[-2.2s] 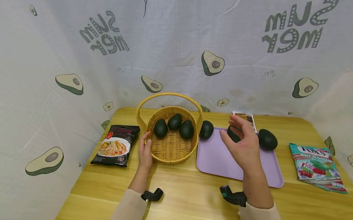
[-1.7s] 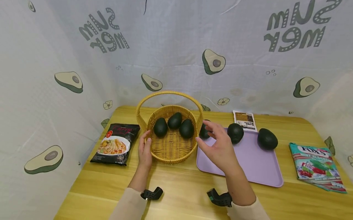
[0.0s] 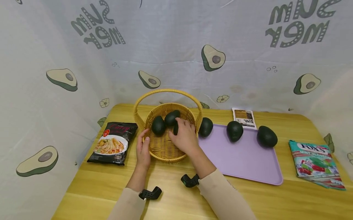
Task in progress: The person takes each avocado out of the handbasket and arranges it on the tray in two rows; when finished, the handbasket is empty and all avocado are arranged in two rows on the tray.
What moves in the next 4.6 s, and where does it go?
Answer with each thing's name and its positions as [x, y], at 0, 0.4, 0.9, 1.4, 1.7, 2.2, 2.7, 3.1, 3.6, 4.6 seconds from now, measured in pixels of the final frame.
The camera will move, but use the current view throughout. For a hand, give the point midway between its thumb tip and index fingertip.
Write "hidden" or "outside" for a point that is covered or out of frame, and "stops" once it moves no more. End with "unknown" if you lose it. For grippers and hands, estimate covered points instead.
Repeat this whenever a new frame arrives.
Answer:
dark green avocado: [178, 129] [174, 131] [171, 132] [170, 130] [170, 128] [178, 128] [197, 131] [207, 135] [211, 138] [204, 153]
right hand: [179, 125] [176, 129] [173, 132] [172, 129] [173, 127] [182, 128] [201, 130] [212, 133] [216, 136] [207, 150]

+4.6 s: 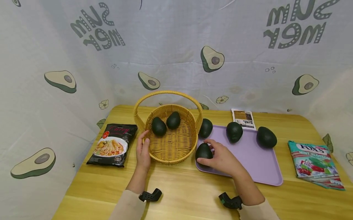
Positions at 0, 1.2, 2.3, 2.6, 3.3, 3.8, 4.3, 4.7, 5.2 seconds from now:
right hand: [207, 151] [206, 154] [211, 150] [210, 148] [180, 147] [166, 138] [162, 126] [161, 126] [159, 131]

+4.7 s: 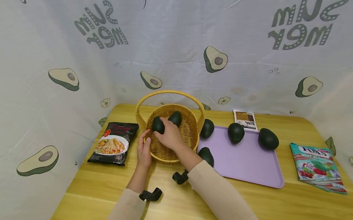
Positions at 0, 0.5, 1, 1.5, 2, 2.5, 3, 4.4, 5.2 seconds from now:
dark green avocado: [158, 126] [156, 130] [156, 131] [156, 131] [157, 125] [159, 121] [159, 119] [192, 142] [218, 148]
right hand: [163, 125] [161, 130] [161, 130] [161, 130] [161, 125] [164, 119] [166, 118] [197, 140] [224, 145]

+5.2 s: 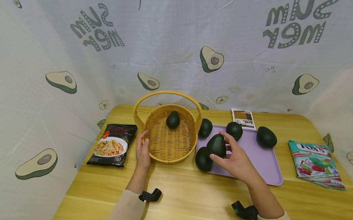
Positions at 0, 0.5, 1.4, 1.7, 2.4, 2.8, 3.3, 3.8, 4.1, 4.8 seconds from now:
dark green avocado: [216, 147] [237, 152] [239, 165] stops
right hand: [222, 144] [242, 149] [243, 160] [242, 160] [244, 158] [243, 157] [243, 157] [243, 157] [244, 155] [242, 149]

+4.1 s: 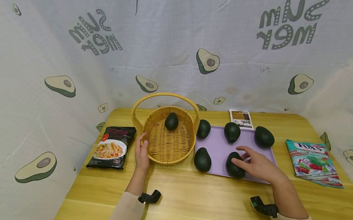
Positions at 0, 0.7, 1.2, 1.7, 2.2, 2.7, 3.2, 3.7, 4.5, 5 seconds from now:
right hand: [242, 155] [239, 148] [215, 155] [192, 151] [178, 139] [172, 125] [173, 116] [174, 117] [176, 116] [172, 115]

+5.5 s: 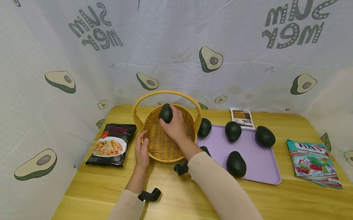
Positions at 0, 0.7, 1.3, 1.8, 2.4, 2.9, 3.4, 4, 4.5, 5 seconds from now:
dark green avocado: [166, 114] [165, 117] [175, 128] [187, 135] [205, 142] [233, 145] [255, 152] [272, 166] [274, 171] [272, 169]
right hand: [171, 112] [171, 114] [179, 125] [191, 132] [210, 139] [239, 141] [262, 149] [276, 161] [278, 167] [278, 165]

